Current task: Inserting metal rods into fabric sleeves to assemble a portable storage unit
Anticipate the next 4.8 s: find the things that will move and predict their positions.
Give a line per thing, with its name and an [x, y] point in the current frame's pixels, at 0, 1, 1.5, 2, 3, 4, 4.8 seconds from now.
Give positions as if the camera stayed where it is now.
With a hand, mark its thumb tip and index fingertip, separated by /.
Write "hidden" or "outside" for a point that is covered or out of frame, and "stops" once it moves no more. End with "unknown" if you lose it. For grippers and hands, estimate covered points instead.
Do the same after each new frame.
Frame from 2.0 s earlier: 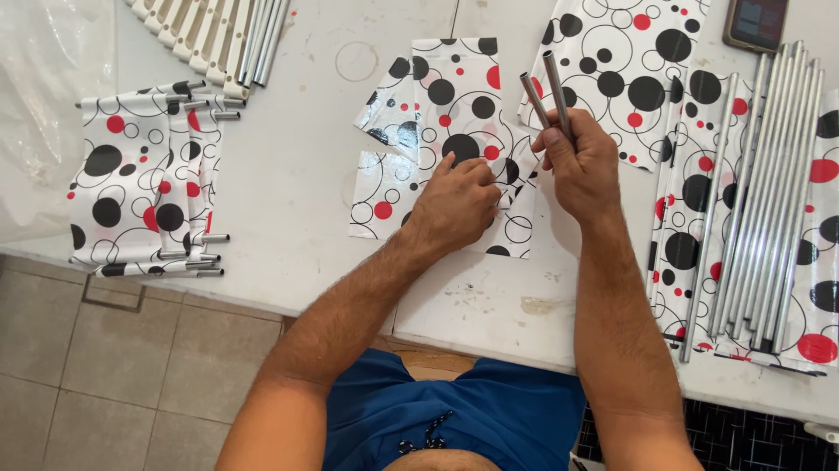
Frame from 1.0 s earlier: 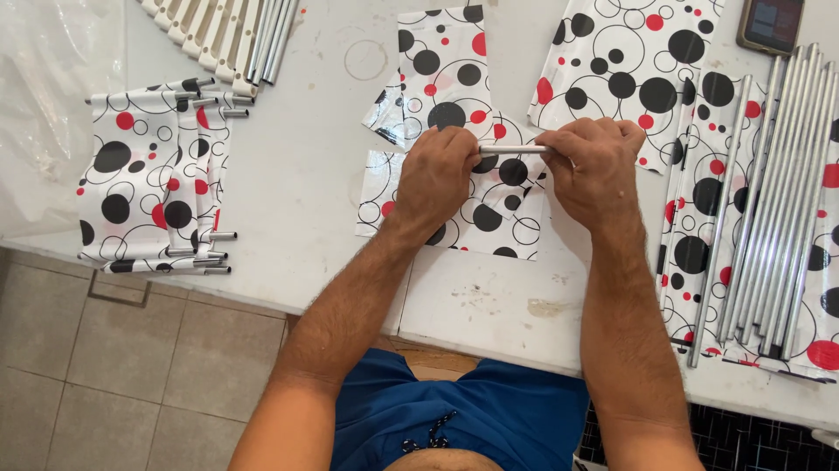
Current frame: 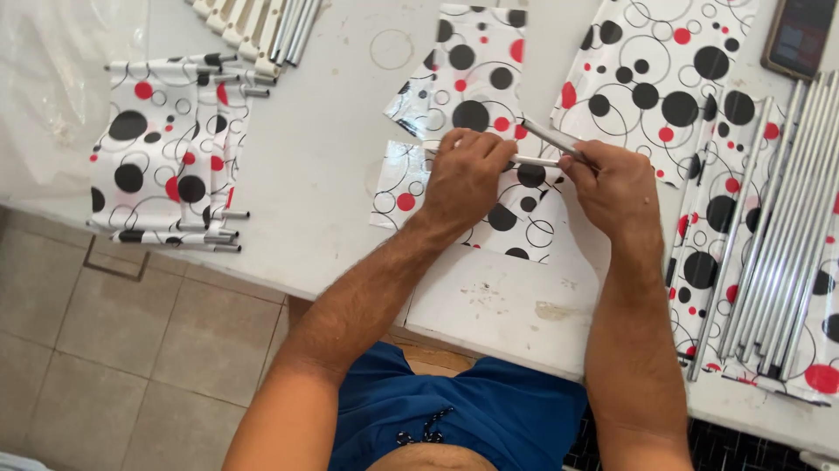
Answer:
polka-dot fabric sleeve: [477, 81] [448, 168] [447, 199] [449, 211] [447, 230] [468, 230] [414, 174]
short metal rod: [505, 157] [477, 251] [472, 266] [467, 284] [448, 306] [448, 306] hidden
short metal rod: [564, 144] [599, 138] [588, 115] [563, 136] [568, 160] [511, 154] [475, 241]
left hand: [504, 155]/[515, 149] [496, 257]/[505, 243] [434, 115]/[434, 108] [443, 126]/[459, 123] [497, 150]/[506, 146] [519, 166]/[517, 162] [363, 146]/[363, 138]
right hand: [563, 160]/[565, 158] [577, 149]/[576, 161] [586, 134]/[574, 137] [567, 141]/[557, 146] [578, 164]/[579, 159] [560, 175]/[551, 122] [708, 155]/[674, 138]

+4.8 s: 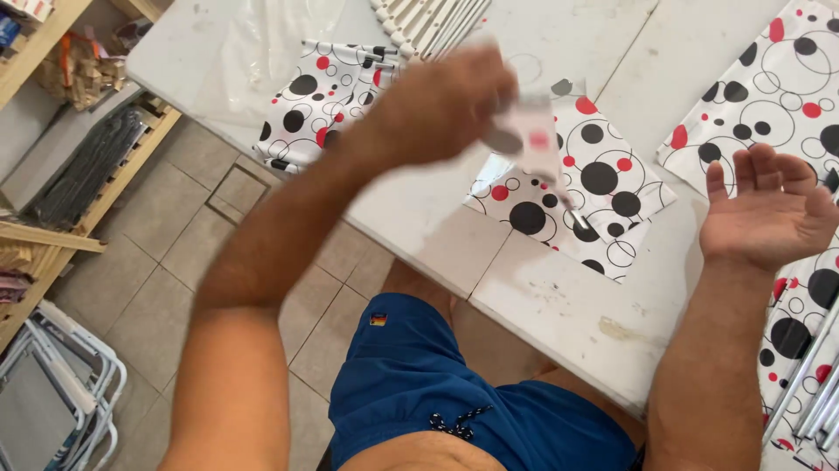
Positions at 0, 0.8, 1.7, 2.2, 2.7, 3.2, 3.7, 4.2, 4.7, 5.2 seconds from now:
polka-dot fabric sleeve: [527, 144] [315, 98] stops
polka-dot fabric sleeve: [596, 164] [596, 164] [596, 164] [596, 164] [616, 132] [615, 128] [619, 117] [625, 116] stops
short metal rod: [566, 207] [348, 46] [340, 42] stops
short metal rod: hidden hidden [469, 45] [677, 170] [771, 182] [690, 176] [684, 184] [638, 195] [645, 197] [661, 195]
short metal rod: hidden hidden [459, 31] [694, 157] [785, 158] [680, 153] [665, 161] [642, 176] [645, 178] [664, 179]
left hand: [493, 112]/[497, 103] [298, 132]/[305, 129] [462, 66]/[447, 64] [637, 193]/[635, 205] [584, 214]/[607, 204] [607, 219]/[611, 204] [598, 184]/[597, 186] [598, 178]/[600, 179] [601, 195]/[599, 195] [592, 211]/[601, 201]
right hand: [815, 190]/[782, 172] outside/[777, 179] outside/[786, 146] [684, 175]/[671, 145] [782, 164]/[755, 157] [679, 178]/[676, 163] [673, 180]/[665, 169] [618, 188]/[623, 186] [621, 200]/[639, 189] [649, 202]/[661, 195]

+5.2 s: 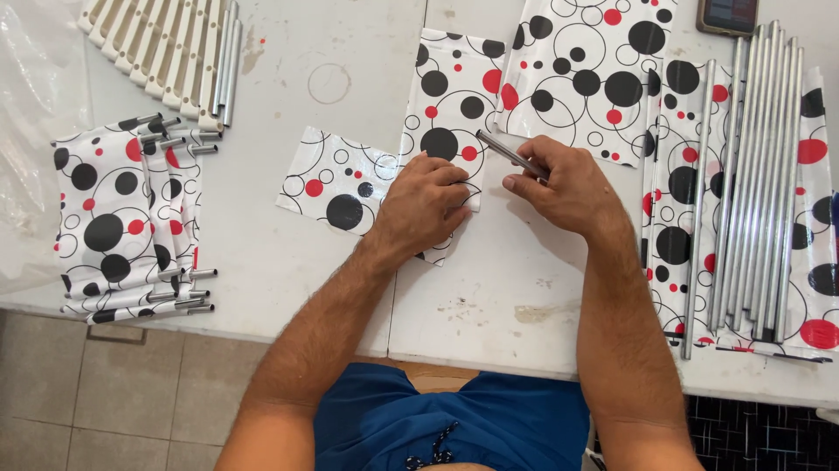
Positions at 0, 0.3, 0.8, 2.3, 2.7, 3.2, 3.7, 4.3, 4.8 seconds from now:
polka-dot fabric sleeve: [452, 113] [455, 118] [441, 101] [389, 120] [389, 129] [414, 245] [438, 247] stops
short metal rod: [520, 161] [531, 162] [515, 176] [447, 181] [425, 186] [400, 307] [406, 310] stops
short metal rod: [514, 153] [526, 146] [517, 163] [502, 170] [487, 177] [527, 142] [543, 156] [516, 158] [491, 158]
left hand: [466, 208]/[470, 195] [469, 192]/[465, 191] [464, 176]/[461, 175] [469, 183]/[464, 176] [468, 185]/[462, 183] [447, 306]/[436, 295] [460, 158]/[471, 147] stops
right hand: [511, 181]/[518, 168] [529, 175]/[532, 167] [522, 187]/[520, 180] [496, 183]/[499, 177] [476, 183]/[481, 179] [518, 149]/[523, 154] [553, 166]/[544, 156] [535, 160]/[528, 152] [523, 170]/[518, 153]

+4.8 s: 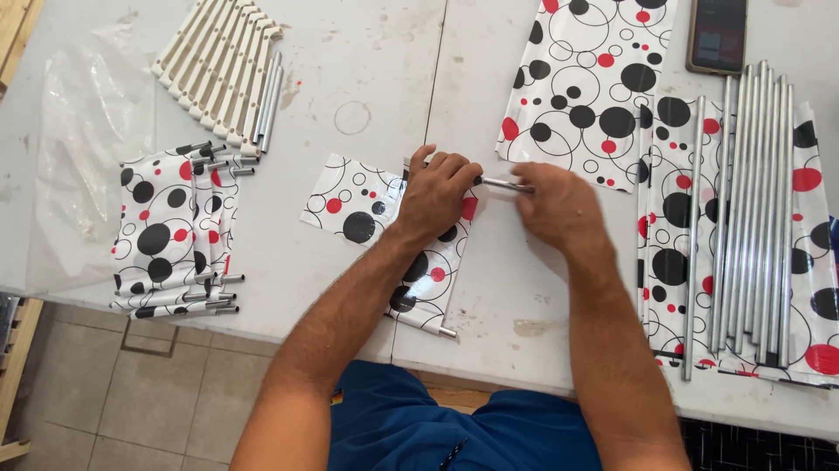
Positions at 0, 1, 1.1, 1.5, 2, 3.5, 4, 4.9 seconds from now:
polka-dot fabric sleeve: [435, 254] [426, 250] [422, 252] [338, 195] hidden hidden hidden hidden
polka-dot fabric sleeve: [354, 200] [354, 200] [354, 200] [354, 200] [354, 200] [354, 200] [354, 200] [466, 291]
short metal rod: [412, 321] [409, 332] [411, 337] [310, 151] [83, 106] hidden hidden [160, 298]
short metal rod: [492, 182] [441, 182] [441, 186] [392, 216] hidden [161, 158] stops
short metal rod: hidden hidden hidden hidden hidden [288, 102] [455, 163] [573, 143]
short metal rod: hidden hidden hidden hidden hidden [280, 104] [459, 154] [558, 146]
left hand: [465, 179]/[478, 174] [396, 345]/[413, 313] [396, 340]/[403, 324] [331, 190]/[299, 160] outside/[6, 133] [290, 130]/[266, 133] [413, 202]/[419, 197] [477, 414]/[500, 363]
right hand: [521, 192]/[516, 177] [498, 193]/[500, 168] [500, 195]/[502, 168] [500, 196]/[505, 168] [499, 198]/[504, 168] [494, 198]/[500, 171] [487, 188]/[471, 173] [560, 145]/[547, 145]

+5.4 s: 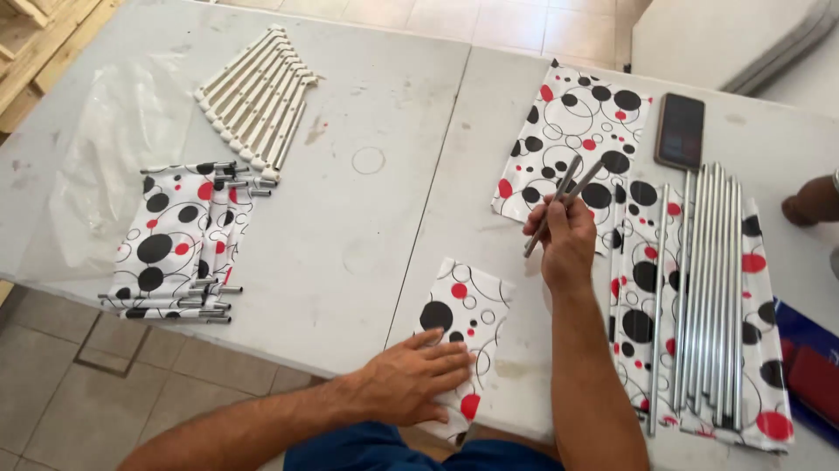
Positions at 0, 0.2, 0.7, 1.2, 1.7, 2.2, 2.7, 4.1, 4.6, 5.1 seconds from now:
polka-dot fabric sleeve: [461, 338] [454, 323] [455, 359] [419, 288] [414, 296] [415, 293] [413, 288] [407, 295] [412, 292] [402, 244]
short metal rod: [569, 199] [559, 193] [550, 196] [538, 192] [525, 195] [502, 220] [500, 240] [436, 215] [435, 213] [422, 186]
short metal rod: [553, 205] [542, 199] [537, 200] [527, 192] [514, 196] [506, 218] [504, 238] [476, 223] stops
left hand: [449, 421]/[467, 372] [434, 423]/[475, 347] [443, 360]/[443, 326] [432, 219]/[442, 214] [452, 237]/[456, 230] [453, 227]/[462, 231] [450, 226]/[458, 233] [462, 225]/[461, 227] [456, 218]/[458, 223] [403, 322]/[409, 299]
right hand: [556, 201]/[546, 201] [546, 199]/[535, 197] [539, 200]/[530, 197] [523, 202]/[520, 197] [517, 208]/[511, 204] [506, 225]/[503, 220] [513, 246]/[508, 235] [469, 227]/[474, 229] [474, 228]/[479, 229] [489, 223]/[490, 230]

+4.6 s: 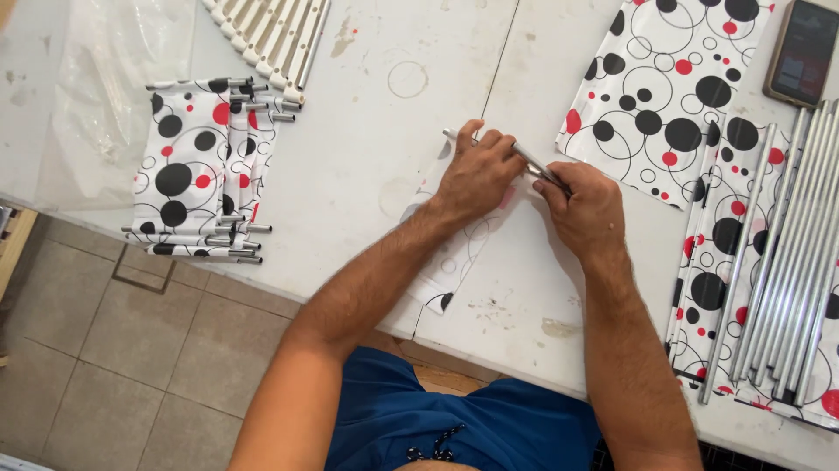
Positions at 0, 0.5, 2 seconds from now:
polka-dot fabric sleeve: [459, 242] [454, 189] [451, 255]
short metal rod: [493, 154] [481, 120] [481, 120]
short metal rod: [545, 173] [548, 171] [455, 347]
left hand: [516, 160]/[517, 167] [449, 275]/[458, 252] [453, 351]/[454, 327]
right hand: [538, 175]/[544, 177] [557, 170]/[555, 178] [478, 354]/[476, 347]

